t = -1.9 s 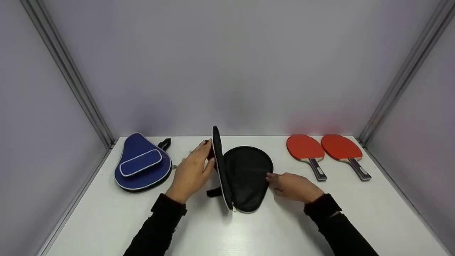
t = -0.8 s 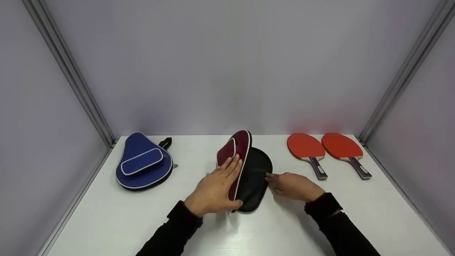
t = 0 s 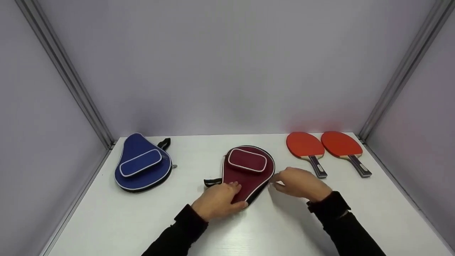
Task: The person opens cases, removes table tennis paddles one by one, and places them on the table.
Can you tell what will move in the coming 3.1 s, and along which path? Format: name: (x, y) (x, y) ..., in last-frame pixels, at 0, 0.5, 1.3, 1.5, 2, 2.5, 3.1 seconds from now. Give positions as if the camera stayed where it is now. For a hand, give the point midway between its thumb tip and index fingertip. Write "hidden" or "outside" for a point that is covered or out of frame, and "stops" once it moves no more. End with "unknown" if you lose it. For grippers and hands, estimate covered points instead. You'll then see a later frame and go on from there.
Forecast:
maroon paddle case with black lining: (247, 174) (250, 176) (266, 160) (267, 156) (267, 156) (267, 156) hidden
left hand: (242, 191) (234, 188) (241, 197) (237, 192) (204, 163) (162, 152) unknown

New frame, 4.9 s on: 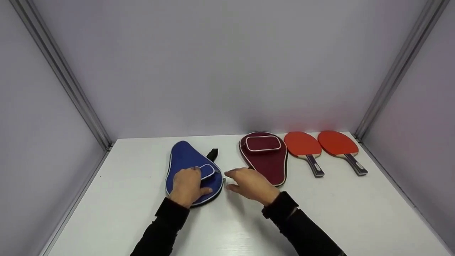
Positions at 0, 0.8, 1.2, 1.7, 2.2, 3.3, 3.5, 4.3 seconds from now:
blue paddle case: (193, 176) (195, 176) (198, 176) (201, 178) (200, 177) (195, 177) (194, 179) (199, 180)
left hand: (204, 177) (203, 173) (205, 169) (208, 170) (207, 168) (204, 170) stops
right hand: (228, 180) (231, 180) (233, 179) (235, 181) (237, 178) (230, 193) (231, 188) (242, 177)

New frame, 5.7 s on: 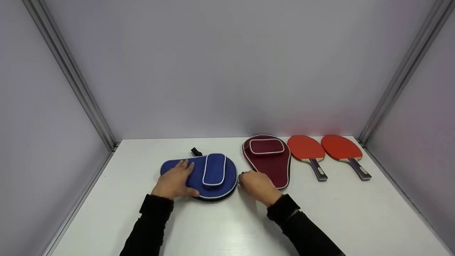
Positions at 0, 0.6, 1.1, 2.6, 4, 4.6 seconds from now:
blue paddle case: (203, 176) (202, 172) (206, 172) (219, 186) (224, 197) (221, 194)
left hand: (197, 178) (199, 174) (206, 174) (222, 201) unknown
right hand: (244, 183) (238, 188) (235, 190) (253, 175) (249, 177) (247, 179)

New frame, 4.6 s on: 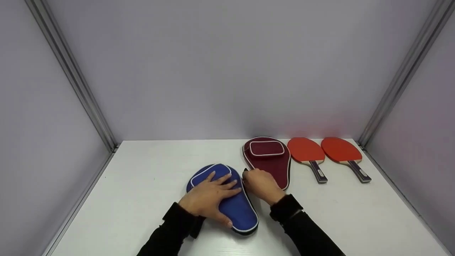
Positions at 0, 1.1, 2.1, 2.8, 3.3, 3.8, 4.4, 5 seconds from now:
blue paddle case: (221, 196) (211, 189) (199, 183) (188, 180) (187, 182) (187, 182) (192, 181) (208, 188)
left hand: (237, 205) (229, 194) (220, 185) (210, 177) (209, 175) (210, 176) (214, 181) (225, 195)
right hand: (247, 180) (243, 184) (242, 186) (240, 186) (234, 191) (228, 196) (225, 204) (241, 185)

